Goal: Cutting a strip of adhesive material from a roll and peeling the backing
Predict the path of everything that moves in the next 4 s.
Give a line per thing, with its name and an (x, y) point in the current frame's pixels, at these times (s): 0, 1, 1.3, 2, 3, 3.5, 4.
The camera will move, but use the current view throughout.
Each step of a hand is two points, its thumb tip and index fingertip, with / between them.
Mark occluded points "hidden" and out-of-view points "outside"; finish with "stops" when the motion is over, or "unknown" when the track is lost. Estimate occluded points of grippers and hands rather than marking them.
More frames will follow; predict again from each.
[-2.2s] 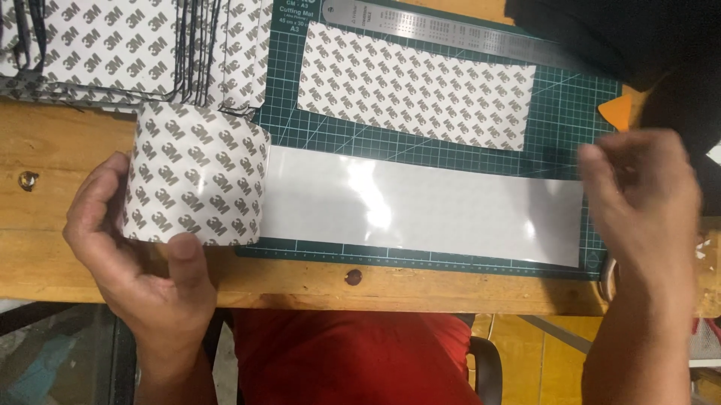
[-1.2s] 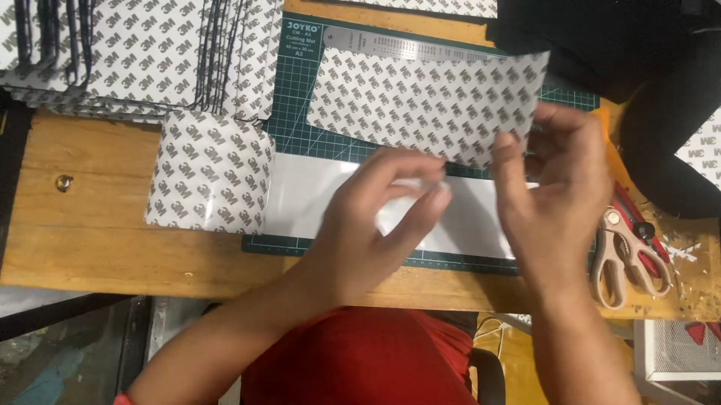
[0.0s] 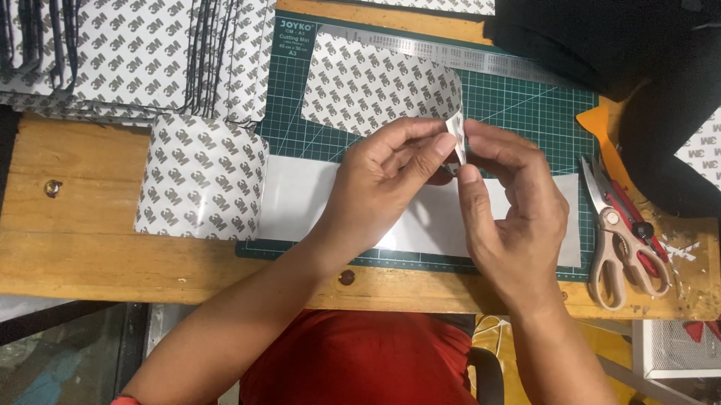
cut strip of 3M-printed adhesive sheet with backing: (392, 88) (375, 93) (376, 92) (392, 94) (489, 83) (517, 60) (446, 65)
left hand: (446, 152)/(455, 125) (443, 151)/(446, 146) (441, 146)/(437, 143) (431, 133)/(429, 134) (378, 102)/(375, 91) (414, 137)/(412, 126) (449, 168)/(449, 167)
right hand: (467, 169)/(474, 149) (477, 151)/(477, 144) (484, 146)/(481, 148) (504, 131)/(504, 133) (661, 76)/(656, 112) unknown

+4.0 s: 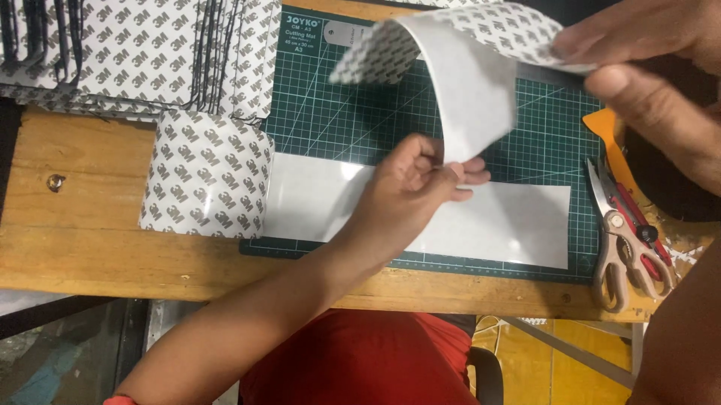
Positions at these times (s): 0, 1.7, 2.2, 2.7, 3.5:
cut strip of 3M-printed adhesive sheet with backing: (467, 68) (516, 183) (532, 176) (520, 167) (486, 98)
left hand: (459, 169)/(458, 168) (582, 105)/(557, 112) (568, 91)/(548, 109) (548, 100)/(526, 118) (372, 54)/(387, 52)
right hand: (601, 72)/(580, 47) (591, 99)/(597, 33) unknown

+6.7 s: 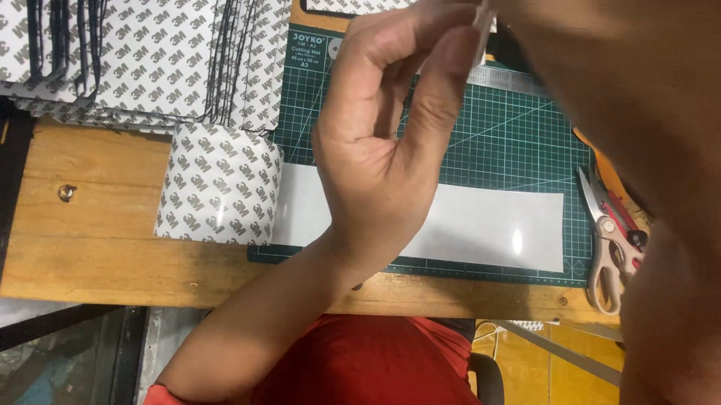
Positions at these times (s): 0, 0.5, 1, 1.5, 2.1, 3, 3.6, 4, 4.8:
cut strip of 3M-printed adhesive sheet with backing: (483, 28) (531, 96) (554, 129) (532, 171) (462, 198) (455, 212) (455, 218) stops
left hand: (459, 66)/(458, 19) (372, 108)/(368, 83) (391, 129)/(402, 116) (373, 158)/(365, 142) (350, 173)/(344, 166) (360, 192)/(350, 180) (367, 198)/(358, 187) stops

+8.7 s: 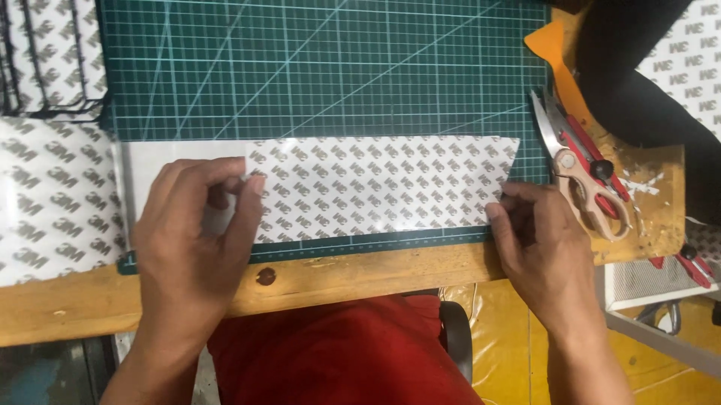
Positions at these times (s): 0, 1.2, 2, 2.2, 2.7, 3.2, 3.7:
cut strip of 3M-printed adhesive sheet with backing: (379, 186) (393, 183) stops
left hand: (256, 182)/(243, 168) (253, 183)/(251, 179) (255, 184)/(253, 180) stops

